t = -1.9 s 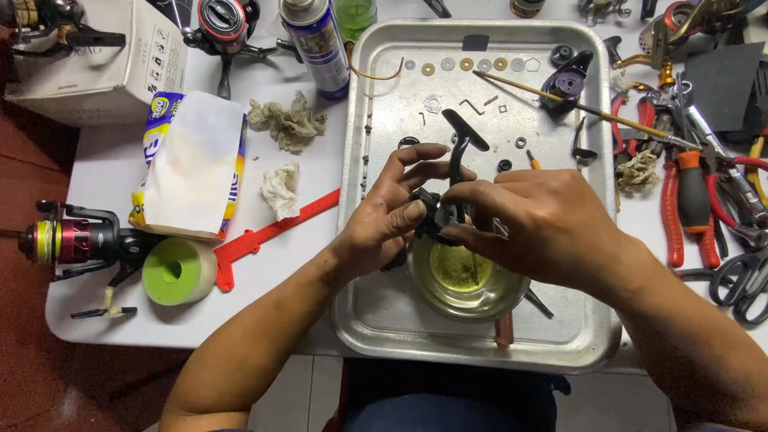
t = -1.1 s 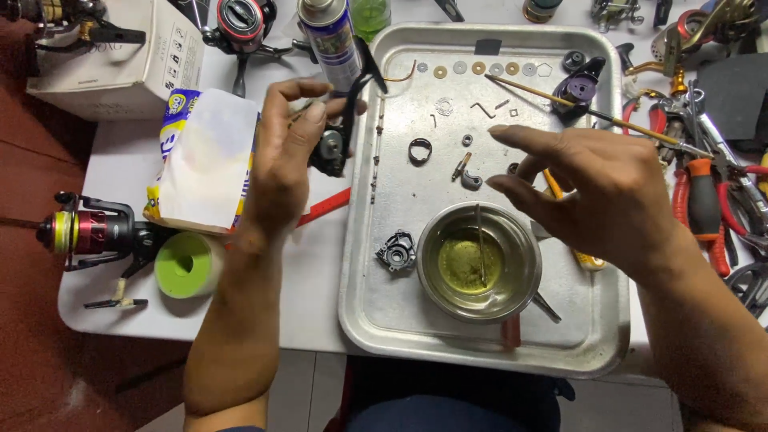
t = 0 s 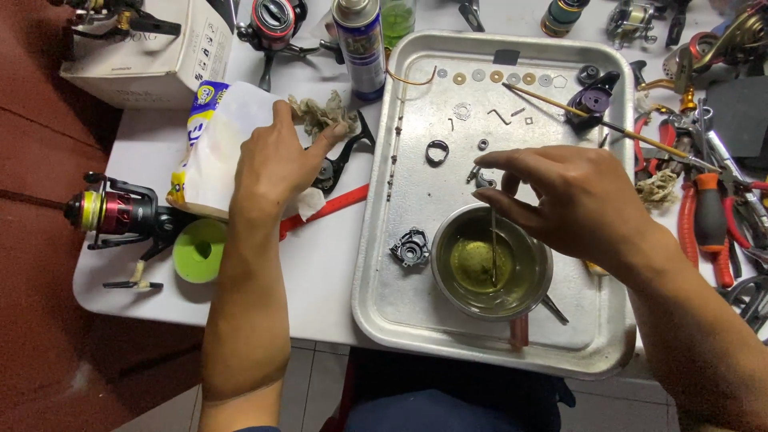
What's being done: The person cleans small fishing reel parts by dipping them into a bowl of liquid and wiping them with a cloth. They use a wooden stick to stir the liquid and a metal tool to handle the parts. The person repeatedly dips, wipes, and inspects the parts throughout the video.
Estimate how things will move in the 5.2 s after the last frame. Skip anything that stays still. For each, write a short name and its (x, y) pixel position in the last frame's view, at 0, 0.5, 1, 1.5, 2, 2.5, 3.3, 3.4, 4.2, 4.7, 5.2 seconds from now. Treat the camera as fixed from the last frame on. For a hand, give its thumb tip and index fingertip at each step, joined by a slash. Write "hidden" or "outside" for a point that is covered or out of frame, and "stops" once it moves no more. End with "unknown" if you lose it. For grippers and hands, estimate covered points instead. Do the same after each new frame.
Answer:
crumpled white tissue: (311, 203) (309, 186) (471, 211) (557, 169) (556, 154) (614, 128) (631, 169) (625, 171) (582, 166) (538, 171) (513, 183)
thin metal shaft: (494, 248) (494, 248) (494, 248) (494, 248) (494, 248) (494, 248) (496, 224) (480, 221) (514, 137) (534, 163) (530, 165)
left hand: (341, 123)/(291, 125) (290, 191)/(284, 182) (412, 202)/(410, 175) (504, 176)/(510, 164) (502, 176)/(493, 154) (485, 214)/(498, 214) (468, 204)/(464, 205) (444, 196)/(443, 203) (478, 168)/(475, 172) (496, 194)/(501, 193) (480, 181)/(484, 180)
right hand: (481, 204)/(480, 167) (544, 199)/(551, 160) (512, 230)/(534, 172) (523, 181)/(529, 161) (566, 149)/(559, 134) (619, 117)/(620, 107) (644, 138)/(613, 144) (631, 149)/(603, 145) (600, 173)/(571, 173) (564, 176)/(535, 169) (526, 204)/(513, 177)

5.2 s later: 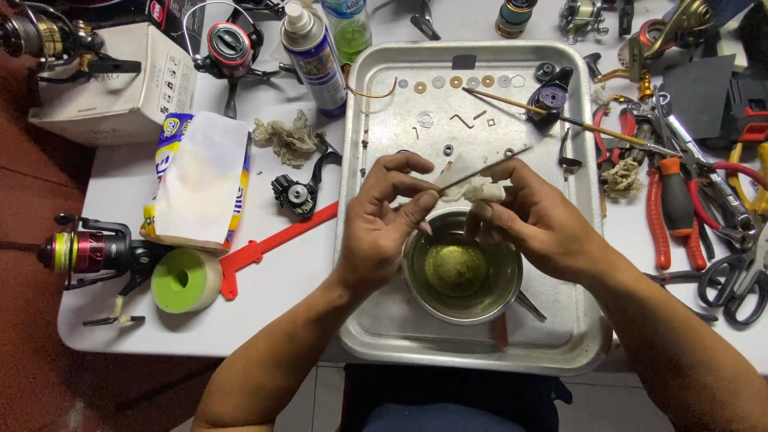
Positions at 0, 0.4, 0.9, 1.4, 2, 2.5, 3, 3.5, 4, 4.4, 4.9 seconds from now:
crumpled white tissue: (474, 187) (396, 196) (392, 230) stops
dirty crumpled rag: (286, 138) (286, 138) (286, 138) (277, 147) (420, 155) (448, 160) (466, 156) (462, 156) (476, 174) (448, 209) (452, 191)
thin metal shaft: (480, 170) (351, 122) (240, 90) (189, 67) (412, 124) (443, 136) (447, 151) (448, 157) (455, 173) (461, 169) (461, 151)
left hand: (431, 192)/(436, 189) (320, 141)/(315, 151) (214, 128)/(224, 139) (173, 123)/(188, 132) (365, 175)/(365, 180) (408, 187)/(413, 187) (419, 197)/(419, 192) (425, 201)/(425, 198) (432, 213)/(434, 202) (436, 211)/(443, 214) (430, 197)/(433, 202)
right hand: (485, 208)/(471, 182) (416, 214)/(402, 182) (341, 194)/(352, 180) (287, 152)/(305, 142) (432, 163)/(432, 162) (462, 163)/(463, 144) (481, 148)/(479, 124) (473, 146)/(471, 139) (475, 149)/(475, 154) (435, 184)/(444, 197) (435, 194)/(432, 178)

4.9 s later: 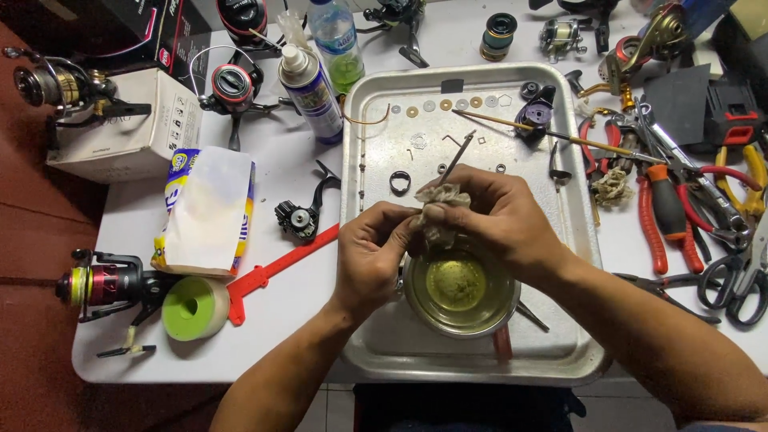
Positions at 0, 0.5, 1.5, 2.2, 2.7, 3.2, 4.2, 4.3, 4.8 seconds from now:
dirty crumpled rag: (442, 210) (452, 187) (431, 212) (428, 248) (433, 242) (452, 217) (440, 193) (416, 208) (400, 215)
thin metal shaft: (449, 172) (448, 179) (443, 199) (436, 221) (430, 238) (443, 213) (446, 200) (459, 210) (448, 196)
left hand: (422, 216)/(427, 220) (427, 221)/(431, 225) (428, 223)/(418, 217) (447, 266)/(417, 239) (423, 234)/(416, 238) (384, 218)/(379, 209) (389, 208)/(399, 209) (402, 215)/(414, 210) (397, 210)/(404, 210)
right hand: (427, 213)/(424, 198) (439, 183)/(437, 183) (427, 215)/(423, 200) (425, 258)/(446, 242) (426, 242)/(433, 226) (450, 224)/(455, 205) (456, 203)/(442, 186) (442, 223)/(428, 192) (460, 208)/(452, 188)

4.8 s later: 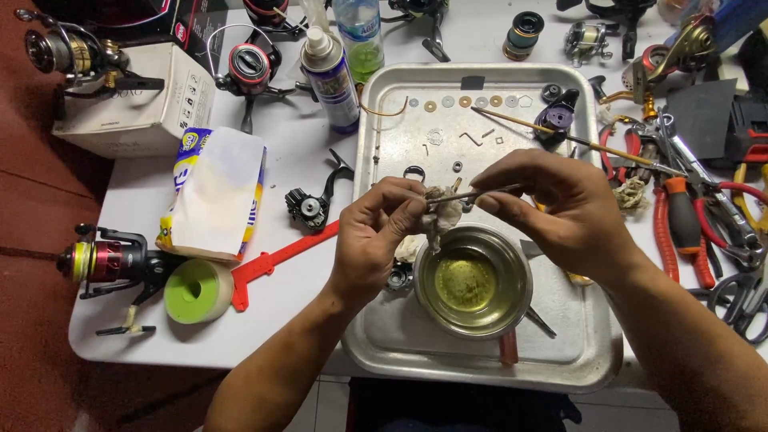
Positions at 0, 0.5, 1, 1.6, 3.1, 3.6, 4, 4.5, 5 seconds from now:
dirty crumpled rag: (440, 210) (412, 198) (424, 216) (426, 230) (386, 181) (300, 144) (313, 145) (294, 166) (275, 188)
thin metal shaft: (472, 194) (469, 182) (467, 208) (483, 209) (590, 129) (524, 130) (521, 137) (497, 165) (454, 202)
left hand: (418, 206)/(424, 206) (429, 217)/(417, 171) (443, 234)/(438, 199) (434, 233)/(433, 247) (380, 180)/(389, 192) (277, 125)/(303, 163) (297, 120)/(295, 148) (333, 132)/(319, 133) (437, 218)/(433, 216)
right hand: (485, 208)/(477, 186) (503, 179)/(505, 175) (487, 218)/(490, 207) (523, 209)/(527, 196) (657, 108)/(648, 107) (561, 112)/(567, 110) (561, 121)/(559, 118) (533, 152)/(527, 145) (478, 203)/(469, 192)

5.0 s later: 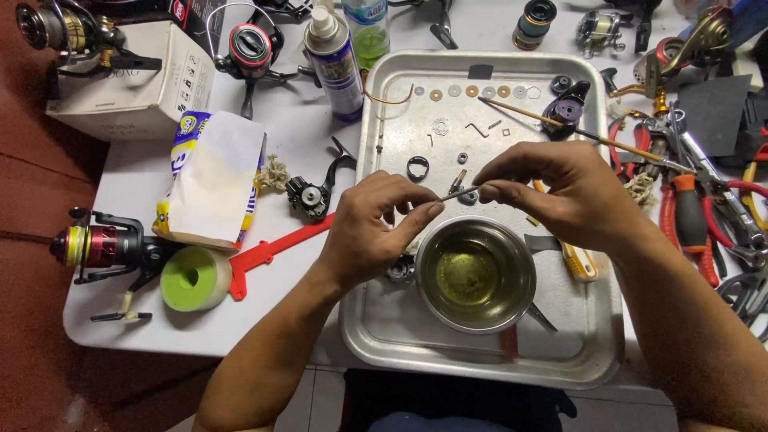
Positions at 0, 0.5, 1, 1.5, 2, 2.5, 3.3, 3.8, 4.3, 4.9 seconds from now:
thin metal shaft: (460, 193) (466, 234) (475, 257) (475, 257) (480, 269) (464, 267) (469, 273) (467, 268) stops
long wooden paintbrush: (584, 133) (584, 133) (584, 133) (584, 133) (584, 133) (585, 133) (640, 197) (619, 200) (621, 209) (632, 200)
left hand: (441, 209)/(437, 208) (446, 230)/(444, 227) (452, 251)/(447, 244) (453, 250)/(451, 247) (448, 258)/(447, 251) (444, 263)/(441, 250) (436, 266)/(437, 249) (436, 262)/(437, 248) stops
right hand: (484, 195)/(475, 184) (494, 256)/(487, 245) (504, 279)/(507, 268) (502, 272)/(500, 266) (551, 217)/(549, 209) (590, 143)/(609, 126) (560, 228)/(550, 226) (520, 242)/(513, 238) (520, 255)/(519, 252) (524, 263)/(521, 258)

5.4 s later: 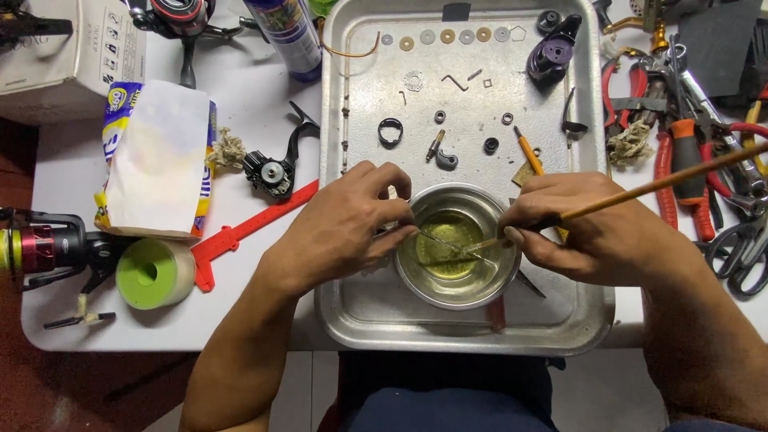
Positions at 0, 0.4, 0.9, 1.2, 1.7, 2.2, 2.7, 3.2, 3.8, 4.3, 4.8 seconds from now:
long wooden paintbrush: (624, 197) (627, 184) (627, 178) (625, 186) (624, 188) (630, 166) (614, 213) (615, 220) (620, 214) (626, 186) (610, 228)
right hand: (509, 241)/(499, 234) (507, 236)/(499, 230) (509, 233)/(499, 230) (508, 230)/(495, 228) (511, 231)/(502, 231) (507, 233)/(503, 227) (503, 231)/(479, 224) (500, 233)/(479, 223) (505, 231)/(489, 223) (506, 225)/(504, 223) (505, 235)/(483, 225)

